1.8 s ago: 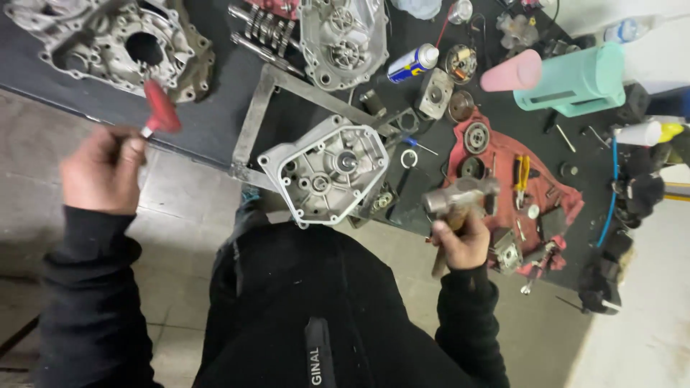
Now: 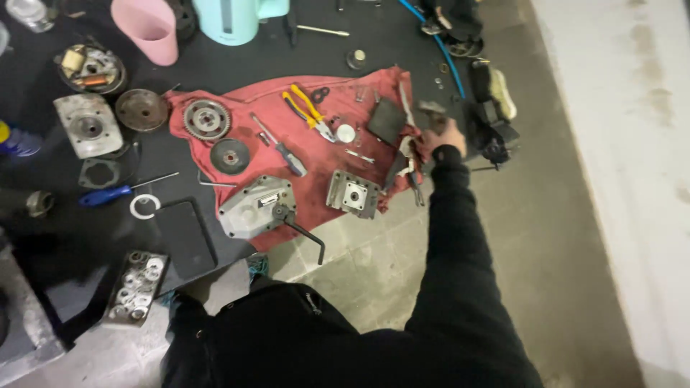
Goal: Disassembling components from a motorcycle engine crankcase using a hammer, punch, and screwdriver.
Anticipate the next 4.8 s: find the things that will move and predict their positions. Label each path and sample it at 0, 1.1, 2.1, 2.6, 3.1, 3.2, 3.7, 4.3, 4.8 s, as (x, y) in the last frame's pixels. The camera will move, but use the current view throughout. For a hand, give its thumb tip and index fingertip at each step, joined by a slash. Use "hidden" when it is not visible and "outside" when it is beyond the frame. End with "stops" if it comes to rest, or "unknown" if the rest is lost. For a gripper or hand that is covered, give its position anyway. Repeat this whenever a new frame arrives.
wooden-handled ball-peen hammer: (433, 127) hidden (430, 151) stops
left hand: (154, 381)/(143, 372) outside outside outside outside outside outside outside outside
right hand: (425, 130)/(441, 119) (406, 120)/(406, 115) outside outside outside outside outside outside outside

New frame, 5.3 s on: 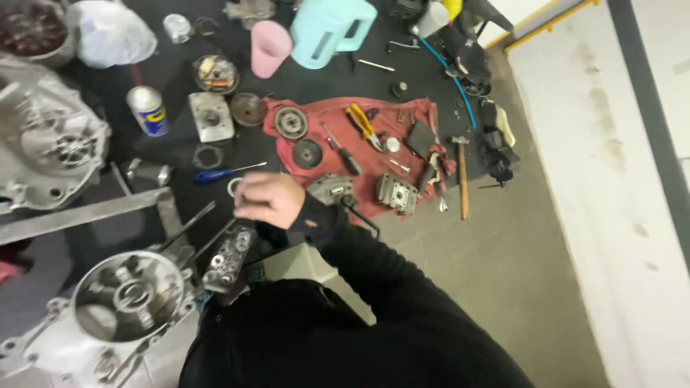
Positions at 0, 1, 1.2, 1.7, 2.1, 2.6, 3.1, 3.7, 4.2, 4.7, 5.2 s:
small black oil seal: (373, 112) (371, 103) (370, 101) (306, 96) (111, 322) (107, 311) (116, 303) (118, 301) (128, 291) stops
right hand: (241, 211)/(242, 202) (349, 127)/(352, 119) (361, 103)/(365, 97) (308, 110)/(299, 86) (160, 283)/(107, 305) (150, 289)/(105, 306) (152, 293)/(113, 296) (175, 302)/(116, 277) (186, 304)/(130, 285) (190, 298)/(137, 300) (179, 299)/(138, 299)

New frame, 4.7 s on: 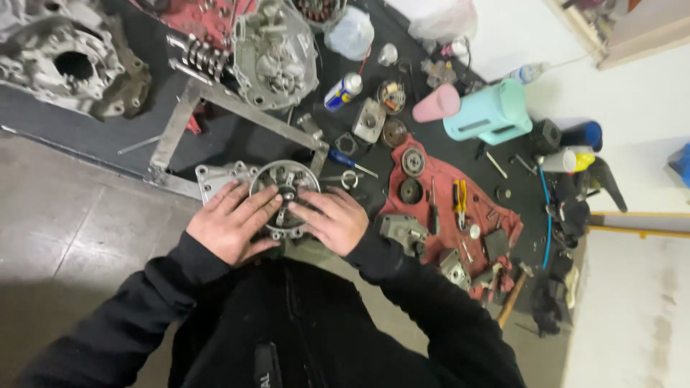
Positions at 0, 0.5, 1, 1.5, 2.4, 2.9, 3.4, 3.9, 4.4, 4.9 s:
wooden-handled ball-peen hammer: (515, 289) (515, 289) (515, 289) (512, 271) (421, 270) (319, 229) (317, 221) (310, 226) (303, 226) (310, 223)
small black oil seal: (288, 195) (287, 193) hidden hidden (274, 194) stops
left hand: (273, 241)/(277, 197) (272, 238)/(279, 202) (224, 231)/(239, 199) unknown
right hand: (307, 230)/(290, 204) (305, 225)/(291, 205) (432, 257)/(440, 249) (492, 247)/(499, 245) (403, 286)/(422, 268) (329, 263)/(325, 238) (331, 259)/(326, 231) (320, 263)/(322, 236) (308, 261)/(305, 233) (321, 267)/(320, 236)

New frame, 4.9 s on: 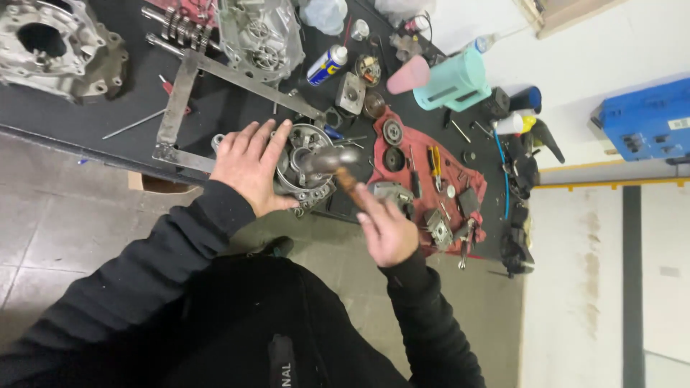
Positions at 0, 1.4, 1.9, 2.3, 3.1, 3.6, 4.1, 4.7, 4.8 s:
red T-handle wrench: (166, 109) (166, 109) (166, 109) (166, 109) (166, 109) (128, 99) (238, 160) (302, 150) (303, 148)
wooden-handled ball-peen hammer: (347, 180) (354, 171) (356, 190) (361, 185) (410, 210) (405, 234) (402, 203) (402, 198) (402, 197)
left hand: (294, 208)/(285, 122) (295, 208)/(297, 157) (293, 208)/(295, 158) (293, 207)/(294, 157) (164, 102)/(149, 86) (110, 105)/(91, 108) (249, 161)/(250, 119) (314, 171)/(318, 144) (316, 171)/(312, 149)
right hand: (363, 219)/(363, 188) (369, 203)/(369, 174) (373, 223)/(374, 197) (368, 217)/(368, 191) (396, 239)/(414, 213) (396, 259)/(409, 238) (400, 225)/(406, 201) (403, 219)/(407, 193) (404, 219)/(410, 193)

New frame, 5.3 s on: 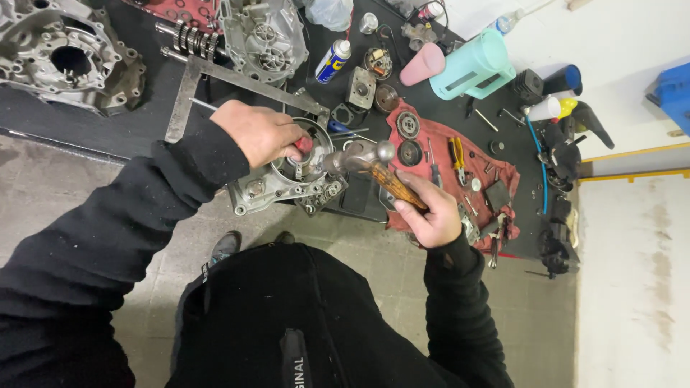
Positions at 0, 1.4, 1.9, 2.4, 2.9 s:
red T-handle wrench: (292, 140) (293, 135) (314, 135) stops
wooden-handled ball-peen hammer: (385, 178) (402, 157) (409, 158) (390, 149) (425, 151)
left hand: (298, 159)/(300, 137) (302, 156)/(295, 136) (320, 156)/(308, 137) stops
right hand: (399, 204)/(404, 177) (414, 188)/(421, 156) (420, 193)/(430, 163) (407, 186)/(412, 154) (419, 183)/(427, 155)

